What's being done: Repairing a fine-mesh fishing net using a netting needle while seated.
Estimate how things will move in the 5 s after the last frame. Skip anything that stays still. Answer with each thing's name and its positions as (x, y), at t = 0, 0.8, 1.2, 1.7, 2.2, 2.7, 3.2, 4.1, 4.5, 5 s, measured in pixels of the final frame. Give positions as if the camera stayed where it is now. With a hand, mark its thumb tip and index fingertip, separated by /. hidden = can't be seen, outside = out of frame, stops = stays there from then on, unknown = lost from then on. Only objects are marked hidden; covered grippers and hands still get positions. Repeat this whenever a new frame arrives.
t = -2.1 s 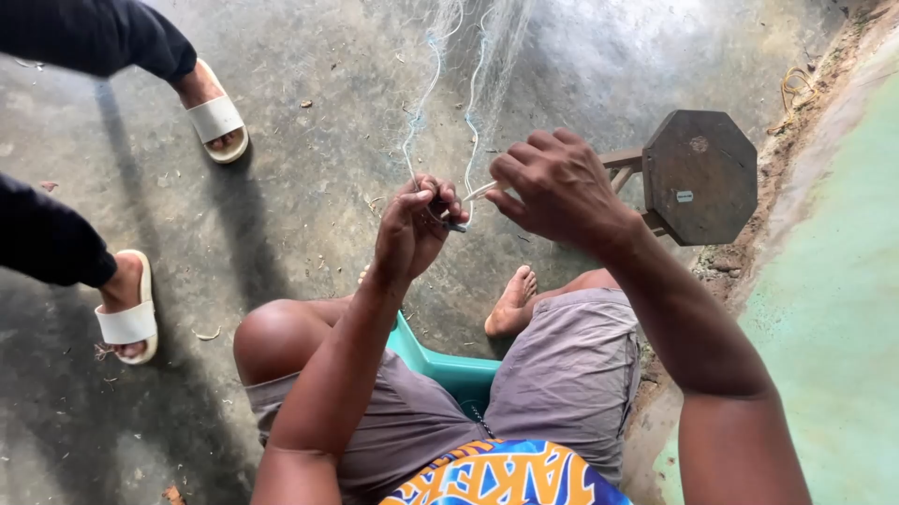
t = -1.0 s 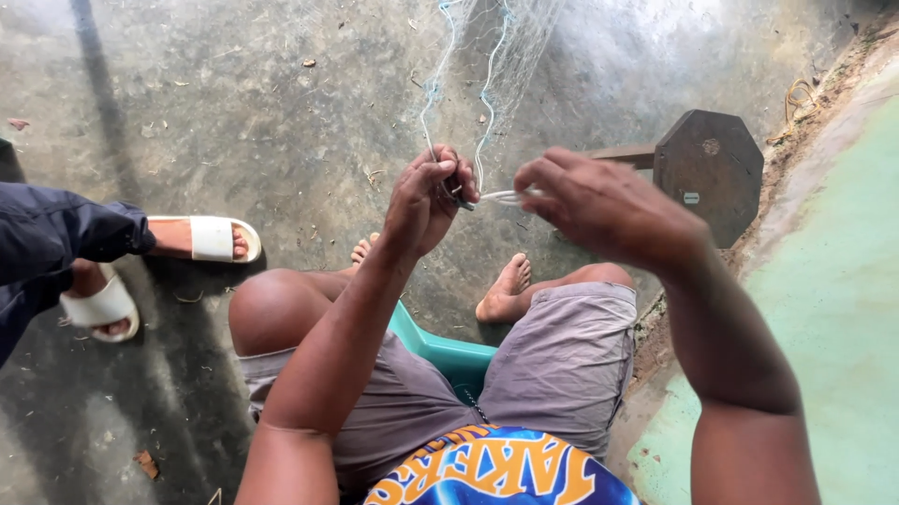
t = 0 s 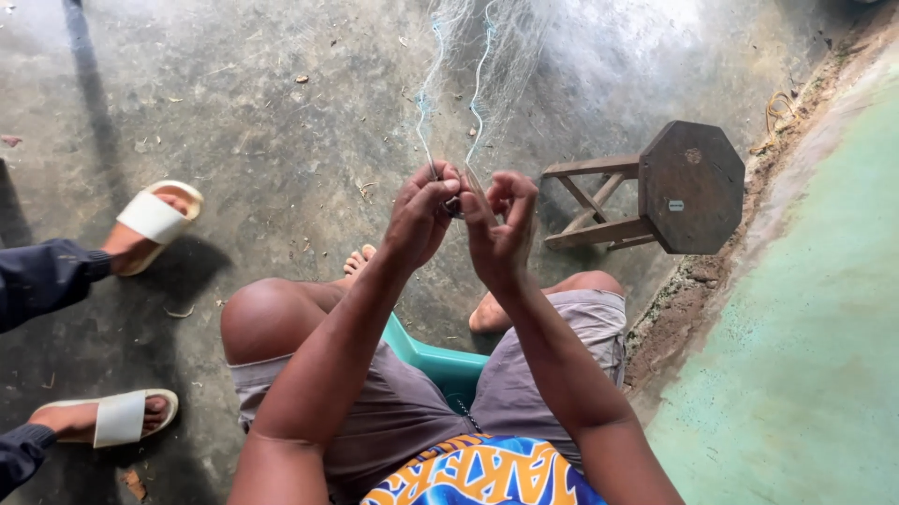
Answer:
white netting needle: (473, 185) (641, 206) (649, 106) (611, 49) (518, 176) (486, 158) (480, 186) (448, 261) (421, 407) (632, 223)
fine-mesh fishing net with blue edge rope: (476, 93) (470, 95) (474, 97) (469, 95) (463, 94) (477, 95) (456, 97) (482, 92) (473, 93) (474, 90)
left hand: (455, 181)/(454, 178) (447, 185)/(442, 187) (462, 191)/(438, 189) (450, 175)/(430, 180) (452, 175)/(433, 180) (461, 183)/(444, 179) (466, 189)/(447, 183) (475, 193)/(461, 184) (466, 181)/(452, 176) (460, 181)/(442, 179)
right hand: (470, 193)/(496, 179) (618, 226)/(634, 242) (606, 120)/(616, 129) (569, 53)/(581, 82) (530, 187)/(529, 159) (501, 155)/(496, 150) (484, 174)/(502, 185) (456, 258)/(461, 253) (437, 396)/(423, 388) (652, 240)/(655, 226)

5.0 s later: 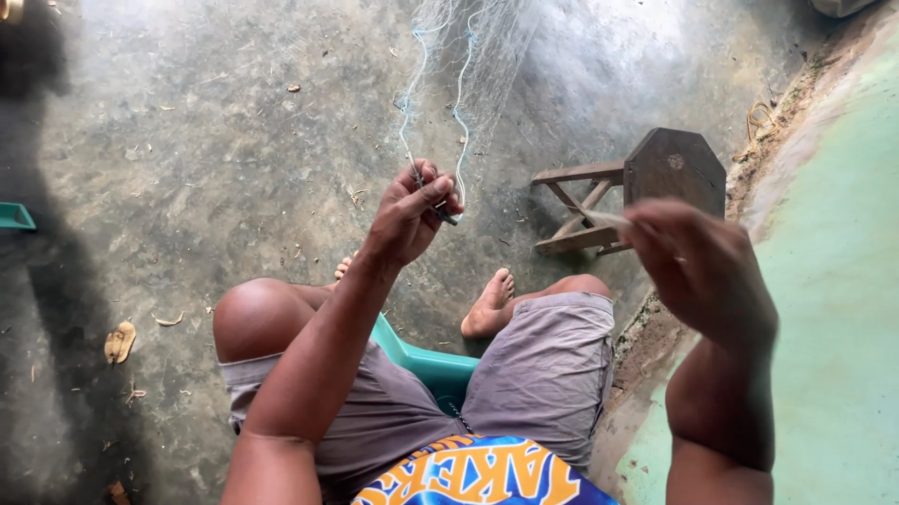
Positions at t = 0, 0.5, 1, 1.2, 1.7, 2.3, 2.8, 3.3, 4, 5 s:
white netting needle: (611, 220) (482, 184) (466, 216) (444, 250) (613, 159) (603, 114) (545, 45) (430, 41) (496, 29) (623, 116)
fine-mesh fishing net with blue edge rope: (459, 95) (466, 101) (455, 104) (454, 102) (466, 99) (460, 95) (463, 93) (455, 104) (474, 100) (428, 52)
left hand: (447, 184)/(429, 182) (457, 195)/(441, 187) (456, 195)/(443, 186) (457, 195)/(446, 185) (441, 179)/(430, 175) (450, 189)/(424, 182) (447, 184)/(421, 177) (451, 180)/(425, 176) (445, 175)/(426, 174) (391, 131)/(367, 140)
right hand: (630, 237)/(633, 223) (499, 174)/(500, 171) (469, 217)/(468, 203) (450, 242)/(448, 234) (596, 179)/(590, 164) (593, 128)/(599, 130) (548, 50)/(550, 58) (453, 48)/(453, 37) (502, 38)/(495, 28) (594, 122)/(598, 140)

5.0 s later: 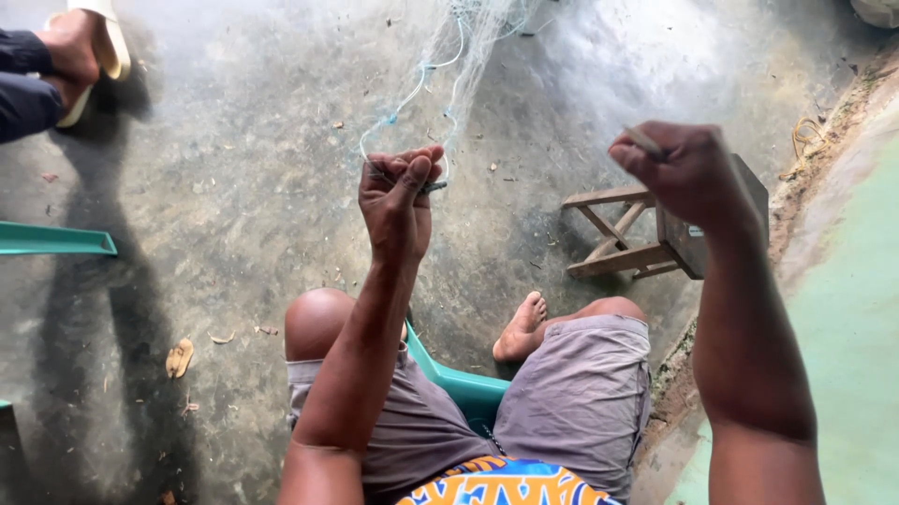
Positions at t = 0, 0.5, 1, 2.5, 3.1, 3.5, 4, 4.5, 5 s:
white netting needle: (645, 142) (657, 151) (646, 120) (406, 117) (542, 204) (532, 213) (532, 217) (654, 264) (539, 331)
fine-mesh fishing net with blue edge rope: (457, 93) (487, 101) (489, 118) (475, 175) (507, 136) (501, 137) (512, 135) (499, 130) (503, 138)
left hand: (424, 163)/(402, 172) (436, 174)/(411, 174) (472, 193)/(450, 185) (490, 205)/(463, 202) (511, 218)/(484, 207) (518, 223)/(492, 212) (526, 229)/(500, 215) (517, 215)/(488, 205) (517, 226)/(491, 214)
right hand: (617, 148)/(621, 165) (624, 160)/(620, 169) (606, 118)/(614, 121) (436, 87)/(449, 106) (541, 215)/(545, 196) (532, 223)/(533, 204) (522, 243)/(548, 197) (653, 267)/(625, 258) (510, 323)/(506, 316)

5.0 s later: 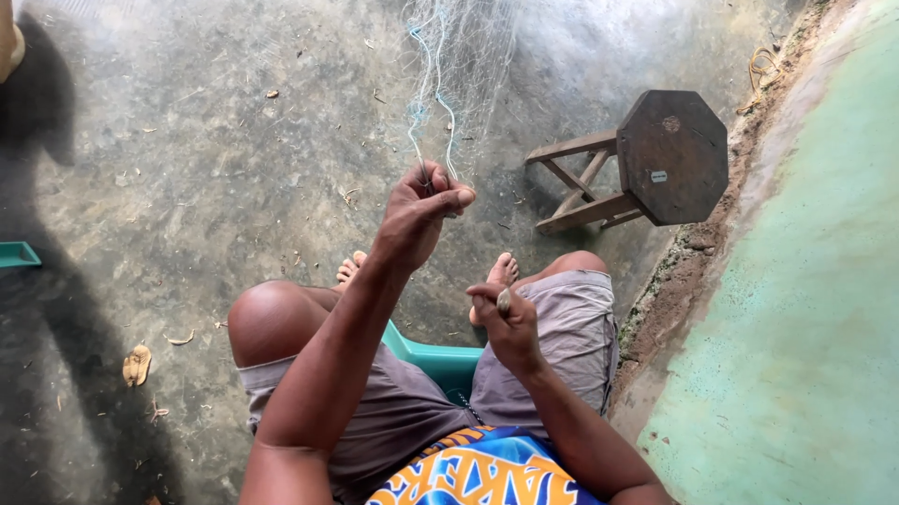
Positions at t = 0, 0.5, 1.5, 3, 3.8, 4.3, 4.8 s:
white netting needle: (504, 302) (503, 329) (624, 162) (448, 317) (526, 269) (590, 253) (609, 253)
fine-mesh fishing net with blue edge rope: (444, 98) (454, 118) (435, 105) (469, 116) (435, 102) (448, 108) (454, 89)
left hand: (470, 195)/(441, 184) (462, 221)/(438, 211) (431, 196)/(407, 191) (432, 212)/(428, 193) (412, 194)/(410, 175) (413, 187)/(408, 176) (412, 184)/(407, 172)
right hand: (475, 297)/(469, 290) (472, 326)/(465, 328) (580, 167)/(566, 162) (430, 317)/(425, 286) (508, 282)/(503, 255) (551, 254)/(545, 255) (563, 252)/(556, 251)

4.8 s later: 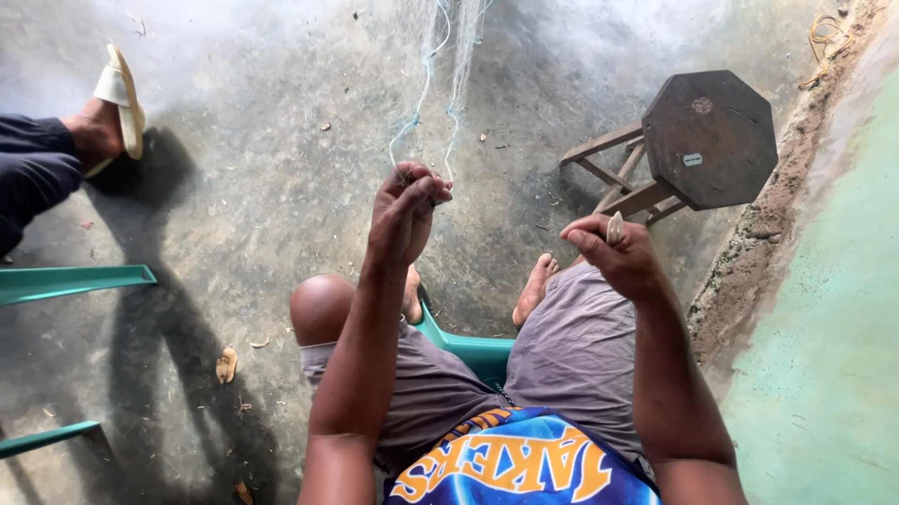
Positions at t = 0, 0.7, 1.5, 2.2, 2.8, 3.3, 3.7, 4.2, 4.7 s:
white netting needle: (615, 229) (634, 276) (628, 306) (501, 415) (518, 310) (530, 235) (524, 251) (598, 248) (530, 228)
fine-mesh fishing net with blue edge rope: (455, 95) (511, 84) (513, 115) (500, 131) (498, 134) (529, 134) (534, 124) (524, 121) (538, 129)
left hand: (427, 181)/(421, 171) (468, 179)/(469, 178) (434, 211)/(435, 200) (469, 264)/(459, 250) (455, 260)/(446, 259) (471, 266)/(467, 262) (479, 258)/(477, 257) (462, 243)/(463, 243) (461, 248)/(463, 247)
right hand: (571, 232)/(564, 232) (591, 281)/(582, 279) (586, 306)/(572, 303) (477, 399)/(456, 362) (535, 303)/(521, 272) (526, 244)/(531, 228) (517, 282)/(520, 236) (590, 266)/(592, 244) (531, 243)/(529, 224)

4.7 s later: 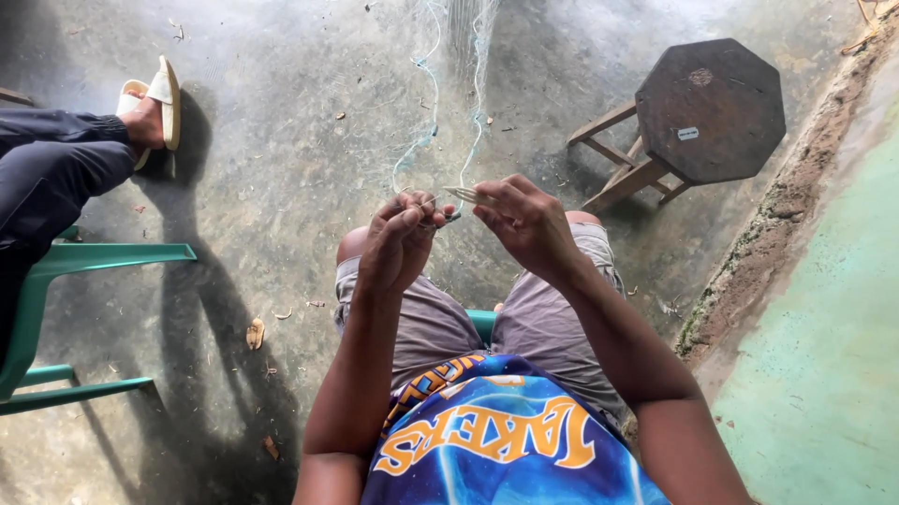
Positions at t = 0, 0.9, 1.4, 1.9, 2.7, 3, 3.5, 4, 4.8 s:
white netting needle: (472, 195) (473, 195) (461, 202) (454, 207) (625, 193) (530, 181) (527, 145) (555, 96) (619, 113)
fine-mesh fishing net with blue edge rope: (479, 104) (471, 106) (482, 108) (481, 104) (466, 105) (467, 107) (471, 113) (456, 112) (455, 95)
left hand: (414, 215)/(416, 214) (413, 214)/(416, 212) (414, 213)/(419, 213) (418, 212)/(421, 210) (411, 204)/(411, 205) (415, 208)/(414, 208) (420, 211)/(415, 202) (434, 214)/(417, 206) (441, 196)/(412, 192)
right hand: (473, 209)/(471, 192) (470, 204)/(469, 188) (463, 211)/(461, 196) (449, 223)/(446, 193) (642, 197)/(602, 184) (498, 201)/(513, 190) (524, 155)/(521, 158) (539, 103)/(541, 105) (575, 108)/(570, 115)

